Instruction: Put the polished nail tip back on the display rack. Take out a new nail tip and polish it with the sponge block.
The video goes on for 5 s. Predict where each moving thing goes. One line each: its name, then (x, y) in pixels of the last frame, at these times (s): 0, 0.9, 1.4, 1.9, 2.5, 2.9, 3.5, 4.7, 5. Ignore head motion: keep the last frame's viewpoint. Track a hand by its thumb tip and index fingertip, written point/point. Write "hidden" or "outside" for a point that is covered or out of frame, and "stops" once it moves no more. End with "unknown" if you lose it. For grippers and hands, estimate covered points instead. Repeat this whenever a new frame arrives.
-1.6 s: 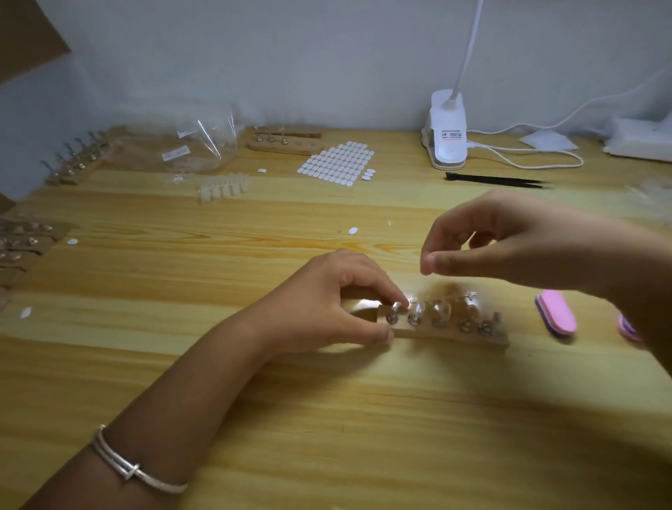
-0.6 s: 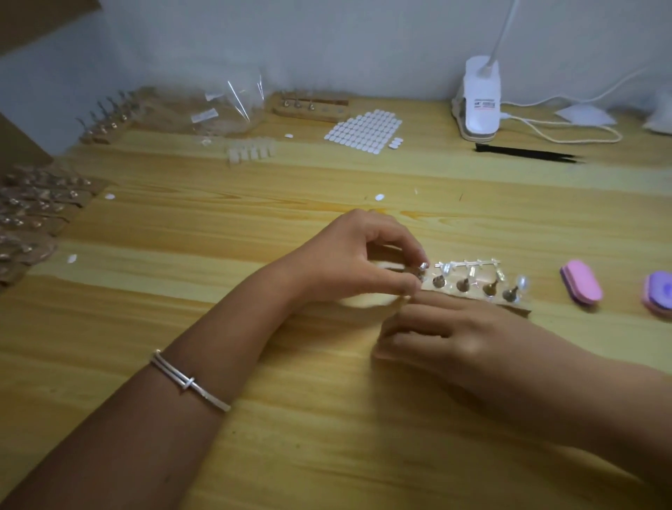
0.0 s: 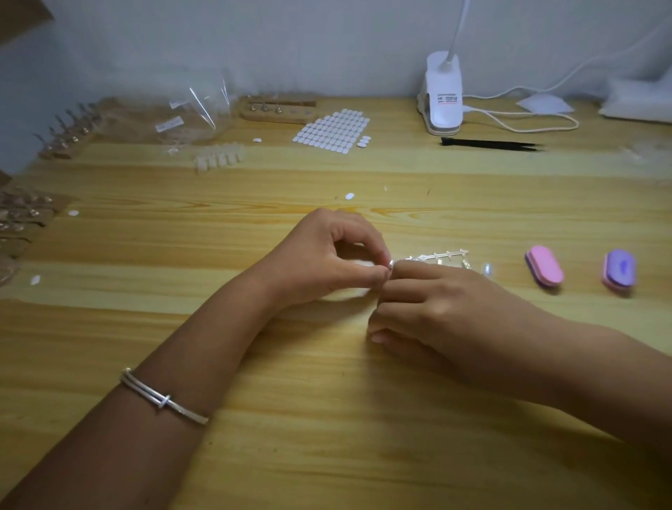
clear plastic nail tip strip: (437, 257) (437, 257) (437, 257) (437, 257) (437, 257) (437, 257) hidden outside outside
left hand: (385, 276)/(387, 267) (405, 239)/(401, 231) (402, 257)/(395, 252) (389, 280)/(389, 264) (390, 280)/(392, 264) (393, 282)/(392, 264) (391, 280)/(396, 262) (410, 272)/(409, 266) (427, 272)/(424, 276)
right hand: (372, 332)/(384, 336) (411, 233)/(409, 235) (405, 244)/(409, 245) (387, 256)/(389, 262) (388, 258)/(398, 262) (392, 261)/(395, 265) (369, 255)/(372, 256) outside (543, 253)/(543, 248)

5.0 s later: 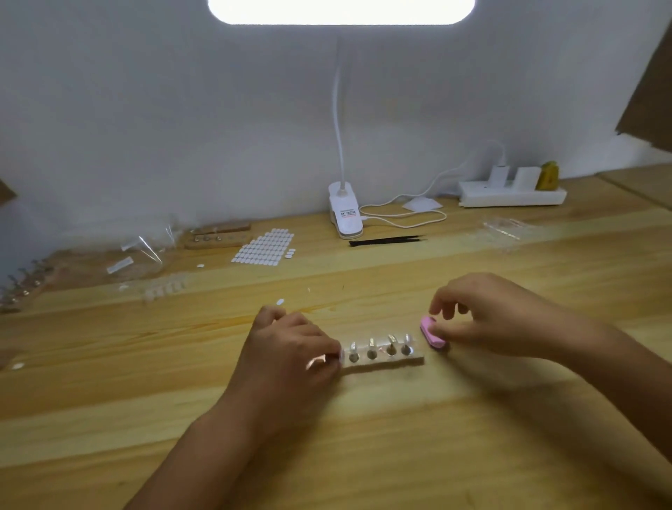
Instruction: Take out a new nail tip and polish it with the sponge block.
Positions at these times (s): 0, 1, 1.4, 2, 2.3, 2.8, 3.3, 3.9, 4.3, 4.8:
pink and purple sponge block: (433, 331) (384, 355) (397, 340) (389, 352) (392, 347) (378, 376) (381, 358) (393, 350) (385, 366) (402, 324)
clear nail tip on metal stand: hidden hidden (379, 369) (379, 373) (380, 373) (380, 376) (380, 379) (384, 373) (388, 385) (374, 355)
left hand: (340, 358)/(339, 362) (379, 368)/(384, 329) (386, 378)/(376, 351) (387, 383)/(381, 346) (390, 382)/(383, 349) (390, 383)/(386, 352) (386, 383)/(381, 358) (391, 382)/(386, 351) (392, 381)/(387, 350) (381, 371)/(380, 326)
right hand: (424, 324)/(427, 319) (399, 360)/(385, 342) (405, 347)/(397, 326) (406, 353)/(389, 329) (407, 351)/(393, 326) (398, 368)/(377, 349) (404, 350)/(383, 335) (409, 353)/(394, 331) (403, 363)/(386, 344) (414, 339)/(397, 310)

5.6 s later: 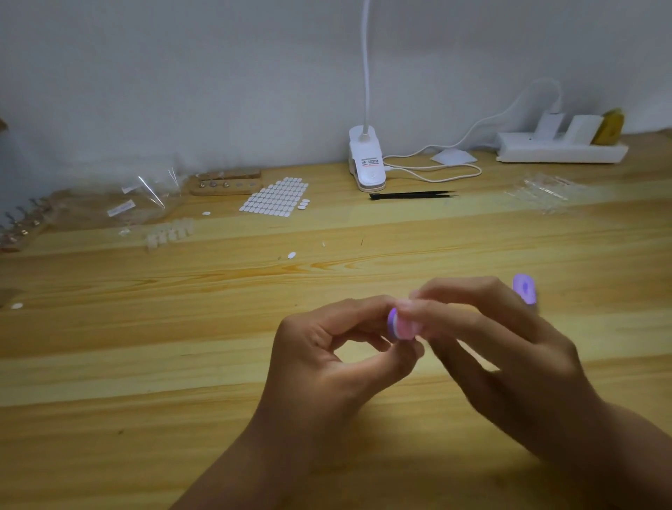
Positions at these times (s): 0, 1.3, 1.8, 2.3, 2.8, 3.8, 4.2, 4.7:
pink and purple sponge block: (403, 324) (421, 307) (400, 333) (441, 279) (432, 309) (445, 295) (460, 273) (424, 307)
clear nail tip on metal stand: hidden (402, 332) (403, 328) (404, 323) (410, 314) (407, 307) (392, 299) (410, 324)
left hand: (421, 343)/(425, 305) (415, 353)/(418, 319) (419, 354)/(423, 321) (412, 347)/(411, 304) (413, 320)/(424, 295) (396, 304)/(423, 294) (387, 317)/(407, 289) (401, 326)/(413, 302)
right hand: (433, 320)/(406, 297) (444, 305)/(422, 285) (430, 326)/(406, 308) (454, 287)/(443, 260) (447, 312)/(439, 277) (454, 301)/(456, 264) (470, 282)/(466, 249) (438, 310)/(431, 275)

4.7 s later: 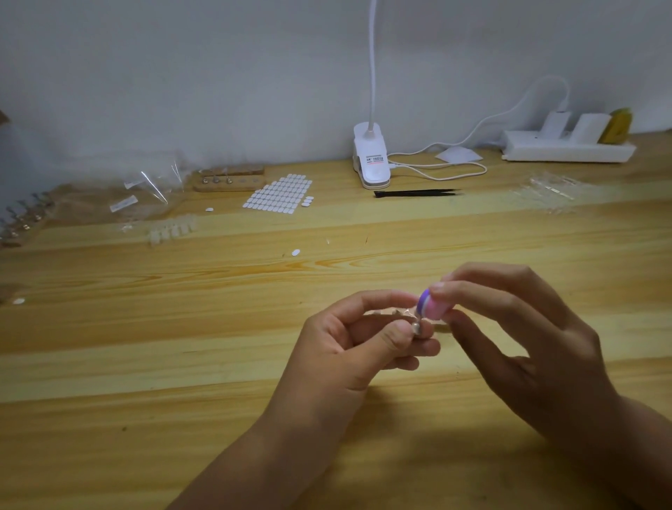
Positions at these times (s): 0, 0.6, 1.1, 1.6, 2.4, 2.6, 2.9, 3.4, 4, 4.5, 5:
pink and purple sponge block: (433, 305) (480, 315) (486, 319) (484, 320) (424, 327) (433, 310) (428, 310) (444, 297) (452, 295) (451, 298) (443, 331)
clear nail tip on metal stand: (418, 323) (421, 315) (426, 325) (442, 324) (428, 348) (423, 341) (421, 339) (421, 327) (417, 318) (424, 319) (423, 321)
left hand: (409, 324)/(421, 300) (409, 323)/(423, 297) (416, 332)/(435, 326) (444, 354)/(443, 307) (433, 363)/(436, 323) (433, 363)/(431, 325) (433, 361)/(431, 327) (435, 354)/(428, 318) (423, 341)/(429, 312) (416, 334)/(442, 316) (429, 332)/(440, 318)
right hand: (446, 308)/(441, 273) (467, 321)/(452, 311) (442, 316)/(435, 309) (454, 311)/(446, 310) (436, 325)/(418, 293) (445, 318)/(437, 287) (441, 319)/(434, 291) (456, 312)/(452, 277) (459, 307)/(460, 276) (462, 305)/(462, 273) (457, 323)/(453, 297)

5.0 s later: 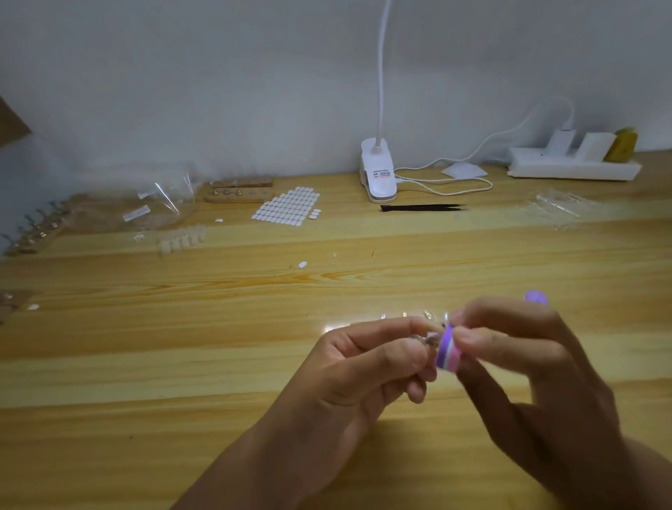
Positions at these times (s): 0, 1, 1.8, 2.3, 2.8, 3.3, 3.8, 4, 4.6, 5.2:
pink and purple sponge block: (448, 349) (465, 302) (455, 333) (449, 357) (426, 334) (445, 307) (428, 331) (429, 332) (428, 334) (430, 326)
clear nail tip on metal stand: (428, 339) (431, 343) (426, 342) (424, 339) (422, 356) (391, 331) (366, 322) (367, 322) (363, 325) (364, 329)
left hand: (434, 350)/(446, 336) (427, 357)/(447, 345) (420, 353)/(447, 345) (421, 354)/(443, 339) (428, 374)/(427, 332) (398, 349)/(398, 316) (362, 332)/(378, 305) (369, 326)/(378, 309) (375, 325)/(377, 315) (387, 330)/(387, 305)
right hand: (462, 341)/(458, 315) (473, 316)/(471, 289) (470, 334)/(467, 319) (465, 343)/(462, 327) (447, 332)/(426, 308) (461, 316)/(450, 284) (452, 335)/(432, 311) (451, 335)/(432, 310) (448, 335)/(430, 311) (451, 326)/(434, 309)

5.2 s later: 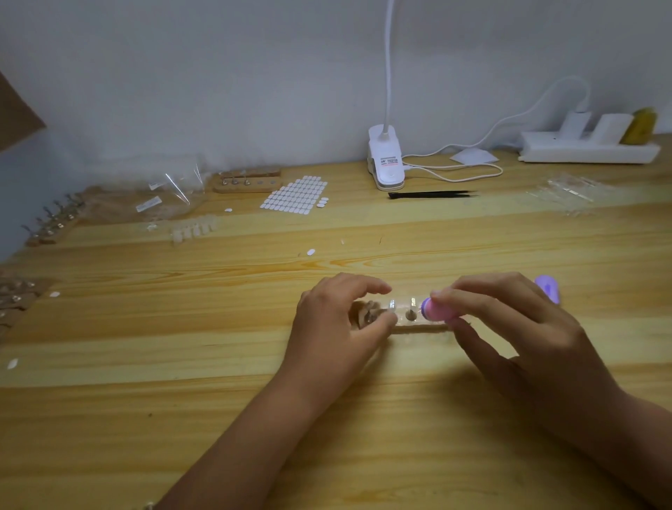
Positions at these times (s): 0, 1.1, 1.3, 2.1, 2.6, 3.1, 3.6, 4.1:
pink and purple sponge block: (438, 309) (455, 306) (454, 306) (443, 315) (436, 321) (434, 326) (431, 324) (428, 327)
clear nail tip on metal stand: (392, 308) (439, 318) (439, 322) (426, 331) (425, 340) hidden hidden hidden
left hand: (395, 314)/(395, 289) (442, 334)/(449, 288) (448, 344)/(450, 284) (434, 345)/(438, 310) (432, 348)/(436, 319) (430, 341)/(432, 307) (430, 333)/(431, 295) (431, 336)/(432, 300)
right hand: (458, 310)/(441, 293) (464, 315)/(466, 280) (462, 317)/(466, 283) (461, 317)/(445, 291) (455, 322)/(433, 300) (449, 325)/(435, 303) (445, 321)/(433, 306) (444, 324)/(434, 308)

